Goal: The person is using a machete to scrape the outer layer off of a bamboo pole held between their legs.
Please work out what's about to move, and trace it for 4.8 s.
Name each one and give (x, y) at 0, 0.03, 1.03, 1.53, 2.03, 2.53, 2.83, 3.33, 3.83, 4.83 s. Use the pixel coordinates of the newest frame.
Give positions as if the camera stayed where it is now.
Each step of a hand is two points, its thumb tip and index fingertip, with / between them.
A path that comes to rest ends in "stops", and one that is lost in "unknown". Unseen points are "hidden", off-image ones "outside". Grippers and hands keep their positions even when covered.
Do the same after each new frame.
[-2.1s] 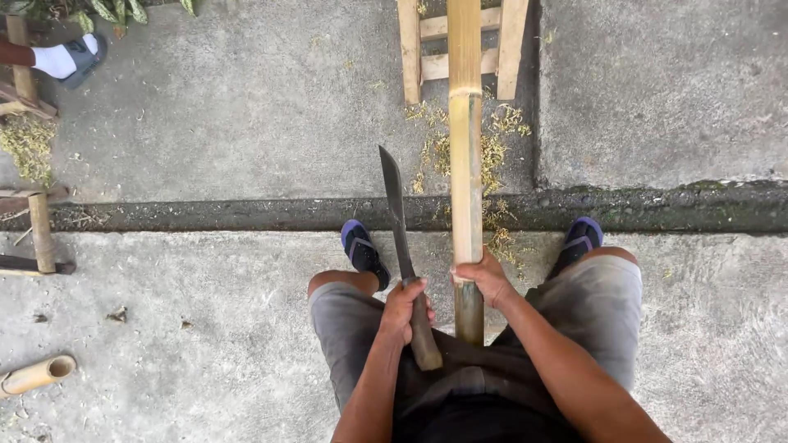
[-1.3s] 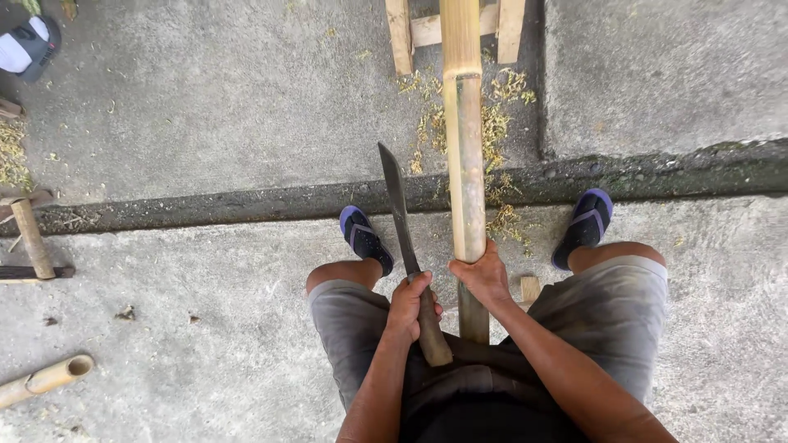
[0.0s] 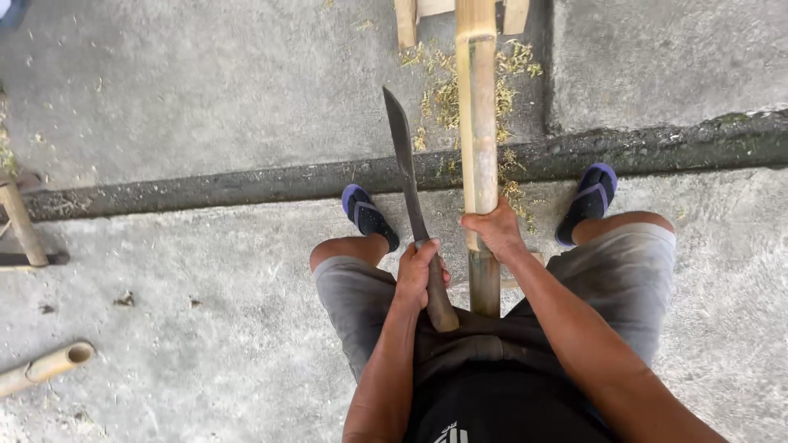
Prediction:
machete with wooden handle: (414, 212) (414, 212) (444, 92) (453, 68) (454, 66) (461, 55) (471, 59) (474, 20) (474, 64) (492, 47)
long partly scraped bamboo pole: (479, 154) (479, 155) (469, 128) (467, 121) (468, 120) (469, 120) (469, 117) stops
left hand: (437, 241)/(434, 245) (437, 241)/(435, 245) (390, 111)/(376, 106) (403, 66)/(382, 56) (403, 59)/(381, 53) (406, 52)/(382, 50) (413, 65)/(392, 60) (411, 41)/(386, 44) (414, 52)/(395, 52) (432, 70)/(413, 65)
right hand: (460, 219)/(478, 199) (460, 219)/(478, 199) (457, 200)/(477, 181) (456, 200)/(476, 184) (457, 198)/(480, 177) (455, 198)/(478, 179) (454, 198)/(474, 182) (451, 197)/(474, 180) (452, 195)/(473, 177) (458, 195)/(478, 175)

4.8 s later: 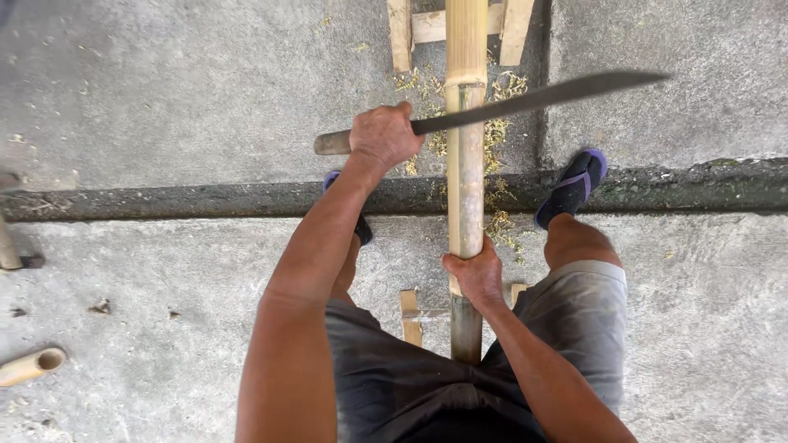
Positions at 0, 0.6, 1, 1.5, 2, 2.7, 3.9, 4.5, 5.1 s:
machete with wooden handle: (483, 113) (443, 116) (445, 81) (445, 125) (457, 108) (446, 108) (446, 93) (449, 97) (440, 191)
long partly scraped bamboo pole: (465, 178) (461, 176) (463, 177) (461, 176) (461, 175) (462, 174) (463, 176) (467, 175) (472, 160)
left hand: (423, 133)/(405, 126) (420, 122)/(405, 107) (425, 94)/(406, 85) (412, 114)/(401, 117) (421, 109)/(409, 103) (412, 108)/(400, 104) (397, 91)/(381, 87) (399, 86)/(378, 88) (447, 241)/(440, 245)
right hand: (445, 257)/(468, 235) (455, 261)/(483, 237) (453, 260)/(482, 236) (455, 263)/(482, 237) (454, 260)/(482, 233) (453, 263)/(480, 236) (453, 260)/(481, 232) (456, 261)/(480, 237) (458, 268)/(485, 238)

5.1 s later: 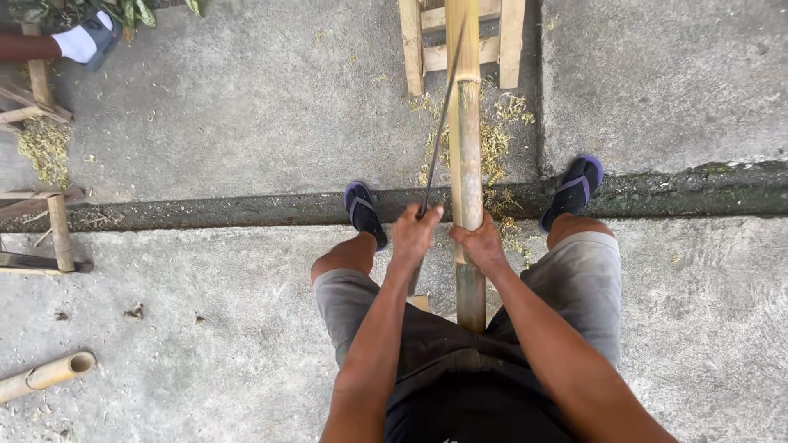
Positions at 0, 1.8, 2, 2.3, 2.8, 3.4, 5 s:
machete with wooden handle: (432, 166) (429, 92) (431, 102) (433, 139) (438, 203) (444, 249) hidden
long partly scraped bamboo pole: (467, 165) (464, 211) stops
left hand: (439, 208)/(433, 215) (429, 95)/(405, 104) (428, 105)/(405, 113) (427, 143)/(403, 154) (430, 209)/(406, 216) (437, 258)/(412, 262) unknown
right hand: (449, 231)/(472, 209) (501, 93)/(514, 79) (500, 101)/(518, 80) (498, 139)/(520, 126) (498, 203)/(520, 187) (504, 253)/(526, 238) unknown

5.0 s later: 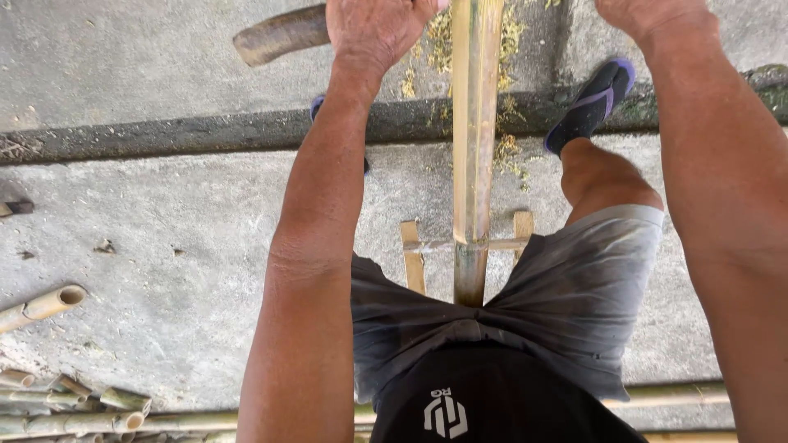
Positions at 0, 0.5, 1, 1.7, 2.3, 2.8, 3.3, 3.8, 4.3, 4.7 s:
machete with wooden handle: hidden (321, 16) (458, 36) (462, 208) (466, 284) (473, 141) (456, 45) (445, 56) (468, 169) (462, 247)

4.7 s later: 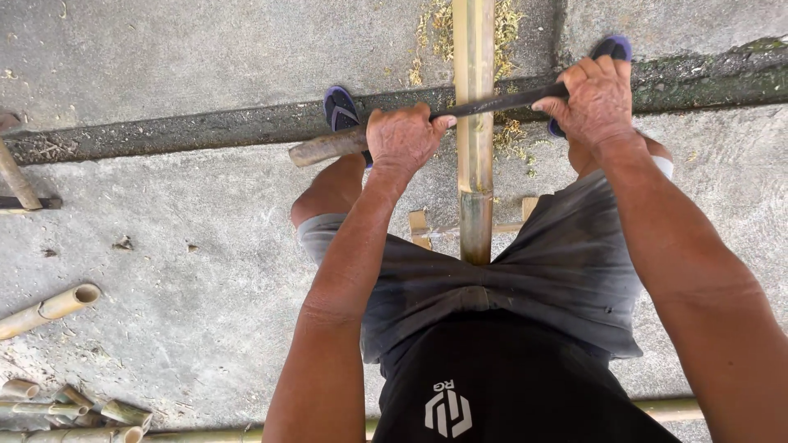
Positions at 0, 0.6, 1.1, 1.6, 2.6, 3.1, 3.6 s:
machete with wooden handle: (456, 111) (459, 187) (455, 35) outside (457, 191) (459, 22) (460, 1)
left hand: (455, 120)/(421, 129) (453, 194)/(422, 202) (452, 43)/(411, 65) (453, 4)/(411, 20) (453, 200)/(423, 205) (451, 31)/(409, 52) (453, 7)/(409, 23)
right hand: (530, 107)/(567, 85) (529, 180)/(555, 160) (539, 34)/(570, 19) (541, 3)/outside (530, 190)/(554, 174) (549, 20)/(588, 1) outside

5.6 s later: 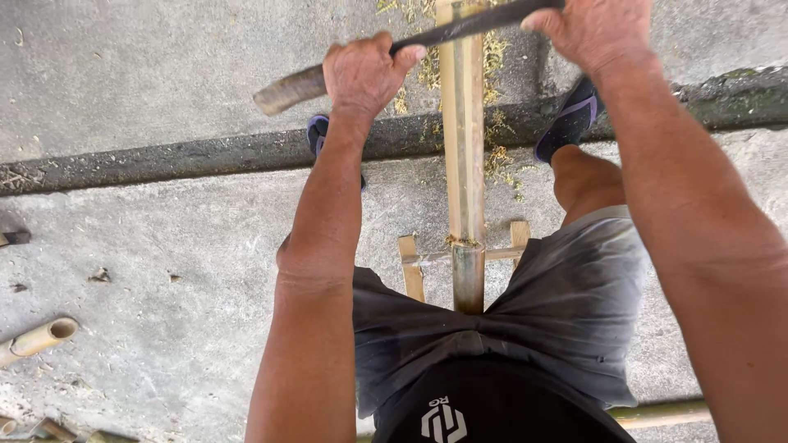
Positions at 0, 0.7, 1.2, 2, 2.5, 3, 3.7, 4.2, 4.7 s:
machete with wooden handle: (437, 36) (441, 130) (439, 192) (442, 163) (402, 40) (424, 81) (434, 191) (431, 205) (408, 31)
left hand: (423, 47)/(387, 66) (428, 147)/(396, 151) (427, 205)/(395, 207) (427, 175)/(396, 181) (402, 53)/(361, 57) (411, 96)/(376, 105) (423, 204)/(389, 212) (418, 214)/(386, 217) (402, 54)/(363, 70)

